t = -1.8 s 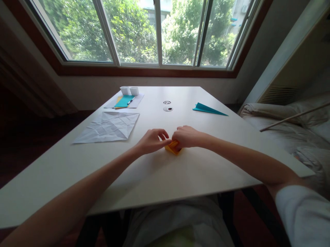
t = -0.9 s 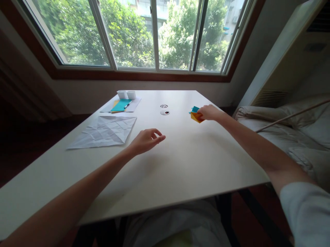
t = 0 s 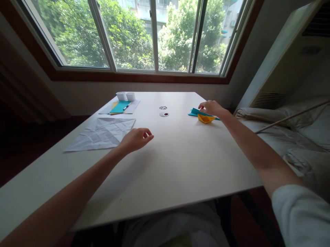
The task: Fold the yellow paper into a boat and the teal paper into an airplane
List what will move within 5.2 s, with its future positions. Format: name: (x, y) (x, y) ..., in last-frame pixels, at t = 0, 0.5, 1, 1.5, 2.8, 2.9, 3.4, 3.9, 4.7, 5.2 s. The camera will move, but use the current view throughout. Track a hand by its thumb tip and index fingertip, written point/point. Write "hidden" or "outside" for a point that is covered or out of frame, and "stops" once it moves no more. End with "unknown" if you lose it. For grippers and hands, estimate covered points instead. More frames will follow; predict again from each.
creased white paper sheet: (105, 132) (111, 135) (149, 140) (168, 144) (171, 165) (172, 164) (168, 153) (168, 152) (168, 145) (170, 152)
left hand: (154, 136)/(151, 138) (116, 129)/(112, 132) (149, 143)/(151, 141) (171, 154)/(167, 142) (164, 159)/(166, 143) (164, 159)/(167, 141) (151, 146)/(145, 132) (154, 143)/(154, 135) (152, 142)/(153, 139) (147, 145)/(151, 145)
right hand: (201, 112)/(199, 110) (186, 137)/(184, 137) (181, 142)/(180, 143) (176, 148)/(171, 144) (172, 151)/(168, 143) (172, 153)/(167, 141) (185, 151)/(184, 134) (185, 150)/(184, 132) (187, 140)/(185, 134) (190, 141)/(186, 141)

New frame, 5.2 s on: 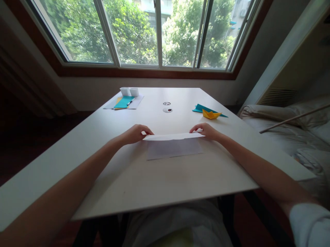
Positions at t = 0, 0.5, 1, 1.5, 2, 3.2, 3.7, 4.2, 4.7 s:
left hand: (150, 137)/(154, 137) (161, 140)/(162, 139) (173, 147)/(171, 134) (165, 153)/(162, 135) (156, 147)/(151, 129) (161, 148)/(162, 139) (151, 134)/(150, 130) (157, 140)/(149, 129) (156, 136)/(154, 120)
right hand: (195, 134)/(190, 134) (188, 135)/(187, 135) (176, 144)/(171, 134) (184, 151)/(180, 132) (193, 154)/(182, 132) (191, 133)/(187, 131) (186, 146)/(181, 147) (189, 136)/(189, 126) (191, 136)/(193, 130)

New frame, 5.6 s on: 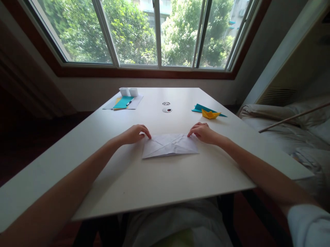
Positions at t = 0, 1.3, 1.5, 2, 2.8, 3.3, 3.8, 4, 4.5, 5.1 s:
left hand: (145, 136)/(150, 139) (155, 158)/(155, 136) (146, 155)/(146, 132) (143, 152)/(147, 131) (149, 137)/(150, 134) (151, 142)/(151, 133) (151, 137)/(153, 129) (149, 138)/(151, 130) (144, 140)/(146, 138) (143, 138)/(145, 138)
right hand: (195, 134)/(188, 137) (189, 159)/(182, 135) (194, 162)/(183, 135) (190, 157)/(179, 146) (193, 126)/(194, 127) (189, 141)/(189, 131) (189, 140)/(191, 131) (193, 138)/(196, 134) (195, 136)/(198, 135) (198, 134)/(193, 135)

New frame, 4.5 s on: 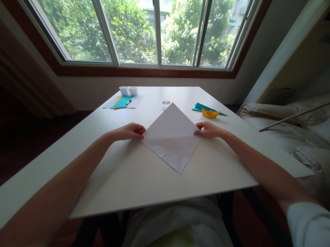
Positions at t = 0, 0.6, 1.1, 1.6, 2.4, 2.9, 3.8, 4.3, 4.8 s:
creased white paper sheet: (173, 137) (173, 144) (175, 143) (174, 143) (174, 145) (170, 142) (171, 137) (170, 144) (170, 143)
left hand: (144, 138)/(146, 136) (143, 136)/(145, 136) (159, 137)/(162, 136) (174, 149)/(171, 134) (165, 151)/(152, 133) (159, 140)/(154, 131) (151, 127)/(149, 124) (156, 140)/(157, 132) (154, 133)/(152, 132)
right hand: (195, 134)/(198, 133) (198, 132)/(194, 133) (188, 136)/(185, 133) (177, 152)/(172, 134) (188, 154)/(185, 131) (193, 147)/(186, 129) (191, 134)/(187, 118) (187, 143)/(186, 145) (189, 138)/(188, 131)

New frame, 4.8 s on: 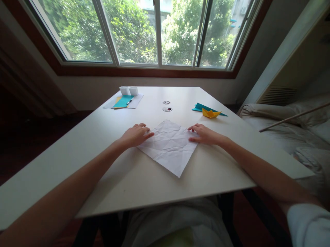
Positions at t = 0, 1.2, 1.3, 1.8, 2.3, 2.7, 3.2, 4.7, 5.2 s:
creased white paper sheet: (171, 144) (172, 140) (172, 141) (174, 139) (174, 147) (176, 148) (172, 148) (173, 134) (176, 125)
left hand: (155, 134)/(152, 133) (150, 138)/(152, 132) (150, 137)/(151, 133) (147, 138)/(149, 137) (143, 137)/(150, 140) (173, 149)/(173, 138) (170, 154)/(160, 138) (148, 121)/(147, 121) (158, 129)/(156, 121)
right hand: (189, 140)/(188, 132) (193, 135)/(195, 134) (193, 136)/(194, 133) (195, 133)/(195, 132) (202, 137)/(192, 138) (184, 141)/(180, 136) (179, 152)/(179, 134) (191, 125)/(191, 128) (195, 119)/(194, 121)

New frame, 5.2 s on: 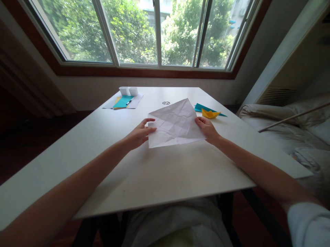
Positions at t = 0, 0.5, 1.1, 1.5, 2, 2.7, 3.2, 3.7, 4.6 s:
creased white paper sheet: (175, 125) (170, 127) (171, 135) (178, 142) (177, 151) (172, 128) (173, 128) (172, 131) (172, 140)
left hand: (158, 129)/(156, 121) (156, 128)/(156, 125) (158, 129)/(158, 125) (159, 133)/(160, 129) (158, 128)/(163, 121) (159, 128)/(158, 117) (158, 125)/(158, 117) (163, 126)/(162, 122) (170, 128)/(168, 121)
right hand: (195, 118)/(193, 121) (192, 125)/(188, 120) (191, 127)/(187, 123) (200, 115)/(191, 119) (192, 131)/(185, 126) (190, 125)/(188, 117) (190, 126)/(188, 118) (187, 126)/(185, 121) (182, 130)/(180, 125)

